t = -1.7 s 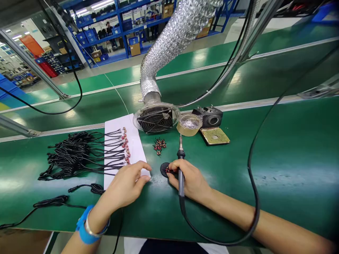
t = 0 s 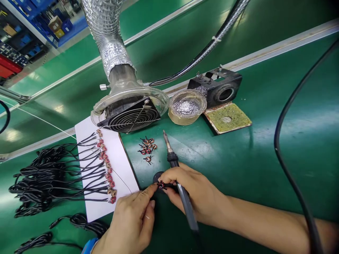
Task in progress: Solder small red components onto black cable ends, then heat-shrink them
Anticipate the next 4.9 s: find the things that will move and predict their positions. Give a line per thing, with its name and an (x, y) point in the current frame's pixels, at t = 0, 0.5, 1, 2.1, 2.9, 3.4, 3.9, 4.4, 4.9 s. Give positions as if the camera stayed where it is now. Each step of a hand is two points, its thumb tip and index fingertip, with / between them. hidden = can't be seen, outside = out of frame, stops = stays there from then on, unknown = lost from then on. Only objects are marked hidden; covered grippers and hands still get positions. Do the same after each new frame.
grey soldering iron: (179, 182) (179, 181) (178, 180) (184, 193) (186, 194) (184, 193) (183, 197) (182, 179) (180, 184)
thin solder wire: (112, 169) (111, 162) (111, 164) (106, 158) (104, 158) (105, 157) (104, 158) (105, 155) (102, 152)
left hand: (151, 204)/(159, 185) (154, 187)/(153, 194) (149, 191)/(149, 201) (161, 195)/(161, 202) (158, 194)/(159, 207) (155, 197)/(160, 202) (156, 195)/(161, 203) (156, 194)/(155, 198) (156, 181)/(154, 187)
right hand: (171, 186)/(165, 186) (172, 186)/(166, 187) (173, 185)/(167, 186) (172, 195)/(167, 195) (172, 195)/(166, 197) (171, 196)/(166, 198) (174, 195)/(165, 200) (171, 185)/(166, 185) (170, 185)/(166, 190)

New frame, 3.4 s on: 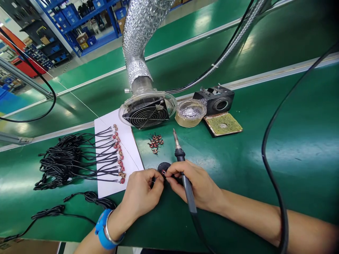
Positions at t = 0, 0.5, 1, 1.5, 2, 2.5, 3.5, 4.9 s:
grey soldering iron: (184, 174) (183, 177) (184, 165) (181, 167) (180, 170) (179, 167) (180, 164) (182, 168)
thin solder wire: (121, 143) (120, 143) (122, 140) (120, 137) (122, 138) (122, 138) (122, 137) (119, 129)
left hand: (159, 179)/(163, 185) (160, 177)/(164, 186) (161, 176)/(159, 181) (161, 167)/(159, 172) (157, 177)/(157, 178) (157, 175)/(157, 178) (157, 175)/(160, 173) (155, 174)/(159, 174)
right hand: (173, 176)/(169, 175) (176, 176)/(168, 177) (173, 170)/(170, 168) (173, 169)/(170, 169) (175, 173)/(169, 173) (175, 173)/(167, 170) (174, 169)/(168, 166) (173, 171)/(166, 169)

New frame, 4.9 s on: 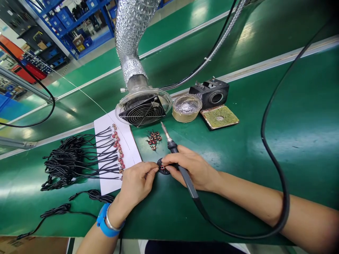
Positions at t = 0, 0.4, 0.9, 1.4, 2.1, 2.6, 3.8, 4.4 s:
grey soldering iron: (180, 162) (182, 159) (172, 170) (181, 155) (188, 159) (187, 166) (179, 164) (177, 166)
bundled black cable: (100, 196) (100, 196) (100, 196) (100, 196) (100, 196) (102, 211) (97, 216) (99, 211)
thin solder wire: (118, 128) (118, 128) (122, 126) (121, 131) (85, 127) (60, 125) (110, 134) (114, 136)
left hand: (154, 170)/(158, 170) (155, 171)/(155, 165) (153, 168)/(154, 169) (161, 171)/(159, 176) (107, 235)/(112, 244) (127, 239)/(131, 239) (155, 169)/(154, 179) (158, 179)/(157, 186)
right hand: (171, 166)/(163, 164) (174, 165)/(166, 161) (169, 167)/(158, 170) (177, 161)/(166, 156) (176, 163)/(168, 158) (174, 170)/(168, 161) (163, 174)/(162, 168) (165, 177)/(160, 167)

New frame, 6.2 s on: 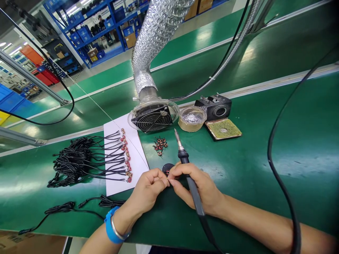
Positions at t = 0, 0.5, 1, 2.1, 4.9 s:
grey soldering iron: (189, 174) (188, 174) (187, 171) (228, 182) (222, 180)
thin solder wire: (124, 134) (125, 133) (121, 154) (123, 145) (125, 146)
left hand: (168, 181)/(165, 186) (172, 184)/(166, 191) (171, 185)/(170, 192) (163, 174)/(164, 178) (161, 171)/(163, 177)
right hand: (175, 180)/(174, 178) (175, 182)/(173, 178) (177, 176)/(173, 178) (204, 171)/(199, 148) (200, 176)/(194, 174)

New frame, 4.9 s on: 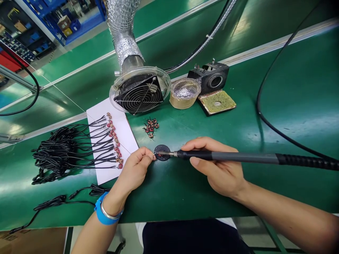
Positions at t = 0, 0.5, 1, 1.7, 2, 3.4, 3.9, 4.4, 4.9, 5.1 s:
grey soldering iron: (215, 156) (214, 166) (220, 170) (170, 156) (167, 158) (240, 176) (233, 171) (231, 176) (234, 178) (234, 178)
bundled black cable: (99, 190) (99, 190) (99, 190) (99, 191) (99, 191) (106, 193) (106, 191) stops
thin solder wire: (109, 133) (110, 133) (110, 133) (109, 133) (108, 133) (113, 136) (115, 133) stops
right hand: (191, 155)/(185, 153) (193, 163)/(182, 161) (196, 166)/(185, 163) (163, 155)/(154, 156) (162, 156)/(152, 159) (208, 168)/(198, 159) (202, 164)/(195, 158) (201, 169)/(193, 163) (204, 171)/(196, 163) (204, 171)/(196, 163)

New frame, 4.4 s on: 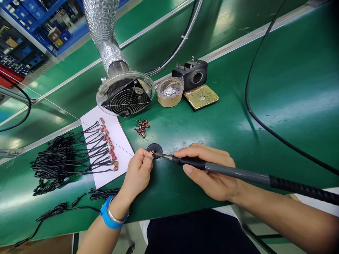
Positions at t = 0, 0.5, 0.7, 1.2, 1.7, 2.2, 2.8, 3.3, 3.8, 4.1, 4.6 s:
grey soldering iron: (211, 167) (213, 169) (213, 169) (212, 161) (214, 161) (214, 161) (169, 149) (162, 151) (162, 153) (161, 155) (163, 155)
right hand: (186, 163)/(177, 159) (189, 165)/(180, 159) (189, 165)/(180, 159) (187, 159)/(180, 155) (188, 159)/(181, 153) (188, 159)/(181, 152) (160, 153)/(155, 153) (156, 153)/(148, 155) (155, 157)/(146, 155) stops

